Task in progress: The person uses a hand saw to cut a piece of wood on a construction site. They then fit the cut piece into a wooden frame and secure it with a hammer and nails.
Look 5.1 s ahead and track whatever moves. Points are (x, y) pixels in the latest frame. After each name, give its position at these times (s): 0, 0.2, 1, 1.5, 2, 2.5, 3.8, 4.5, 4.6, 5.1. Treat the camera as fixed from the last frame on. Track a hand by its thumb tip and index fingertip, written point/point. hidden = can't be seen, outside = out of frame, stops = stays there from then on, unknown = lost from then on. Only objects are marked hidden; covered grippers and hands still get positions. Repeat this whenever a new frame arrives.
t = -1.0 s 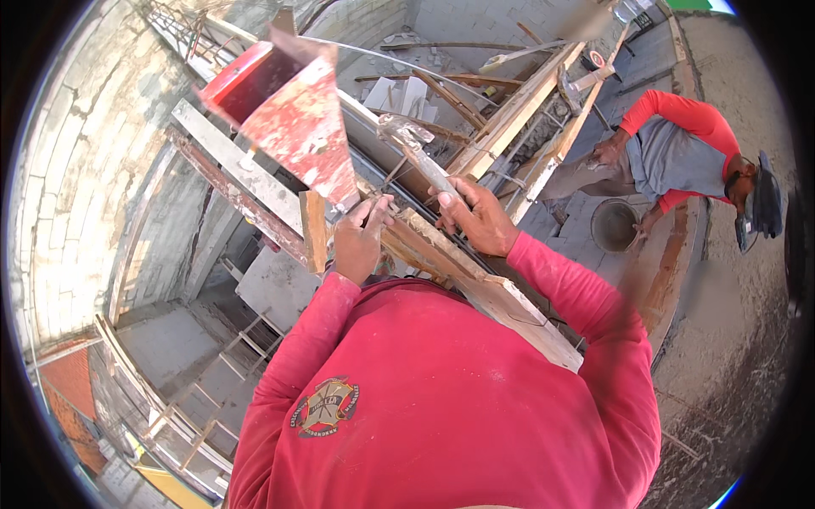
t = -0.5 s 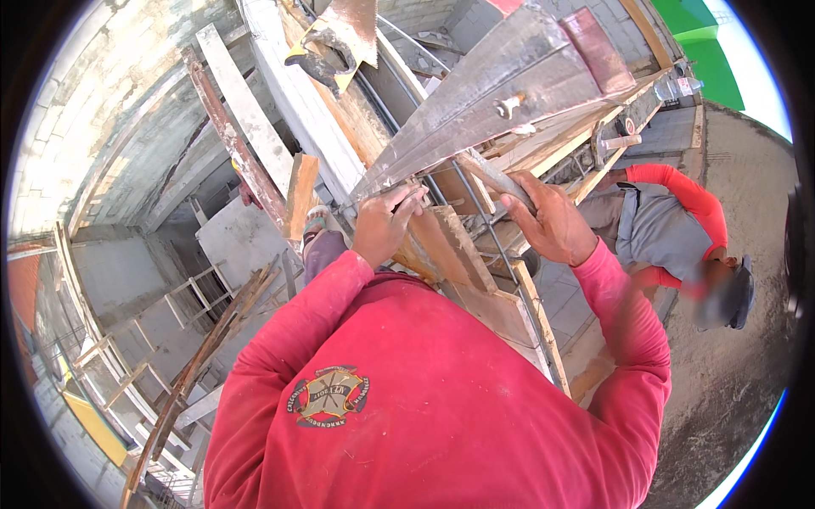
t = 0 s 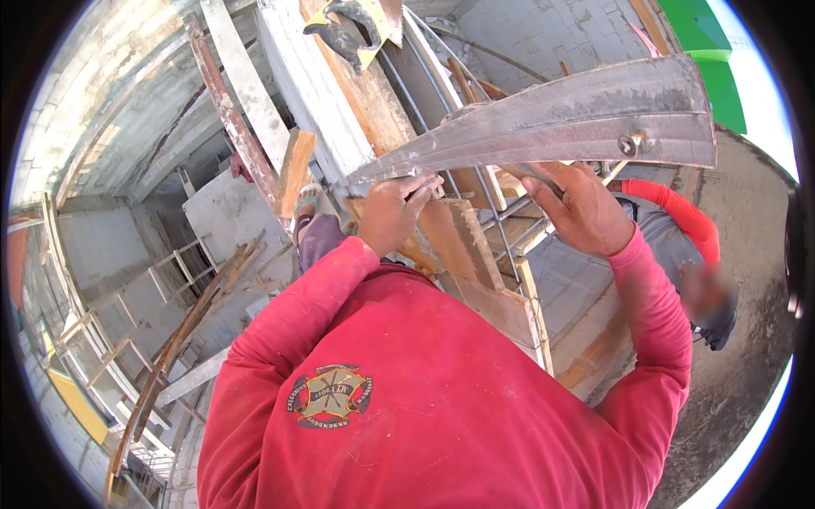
claw hammer with wooden handle: (520, 169) (522, 176) (467, 124) (463, 126) (459, 126) (463, 122) (477, 144) (508, 127) (501, 132) (508, 127)
left hand: (433, 186)/(434, 178) (432, 191)/(435, 181) (433, 191)/(429, 191) (433, 193)/(426, 192) (432, 195)/(427, 196) (434, 193)/(424, 203) (481, 281)/(490, 241) stops
right hand: (530, 184)/(513, 144) (529, 187)/(517, 161) (533, 202)/(527, 178) (533, 200)/(525, 180) (538, 203)/(527, 176) (537, 203)/(530, 178) (563, 227)/(557, 190) (542, 216)/(534, 182) (541, 214)/(535, 182) (549, 213)/(545, 189)

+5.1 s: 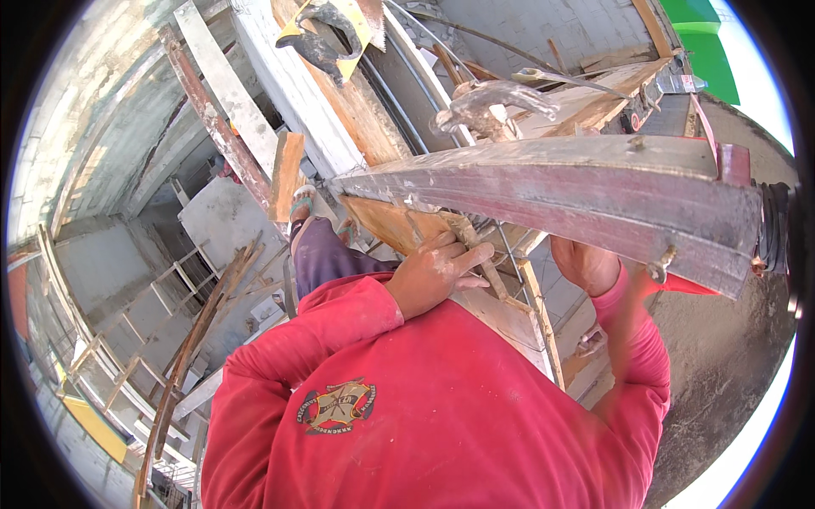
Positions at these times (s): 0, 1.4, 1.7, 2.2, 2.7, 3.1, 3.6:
claw hammer with wooden handle: (504, 127) (595, 218) (460, 340) (386, 305) (387, 295) (380, 328) (411, 309)
left hand: (480, 285)/(489, 248) (436, 239)/(473, 203) (423, 226)/(444, 210) (388, 228)/(419, 212) (390, 236)/(427, 197) (386, 245)/(416, 222) (395, 248)/(392, 254)
right hand: (550, 216)/(546, 192) (573, 288)/(604, 249) (455, 362)/(474, 344) (389, 326)/(405, 310) (383, 316)/(400, 310) (370, 299)/(368, 300) (403, 279)/(403, 280)

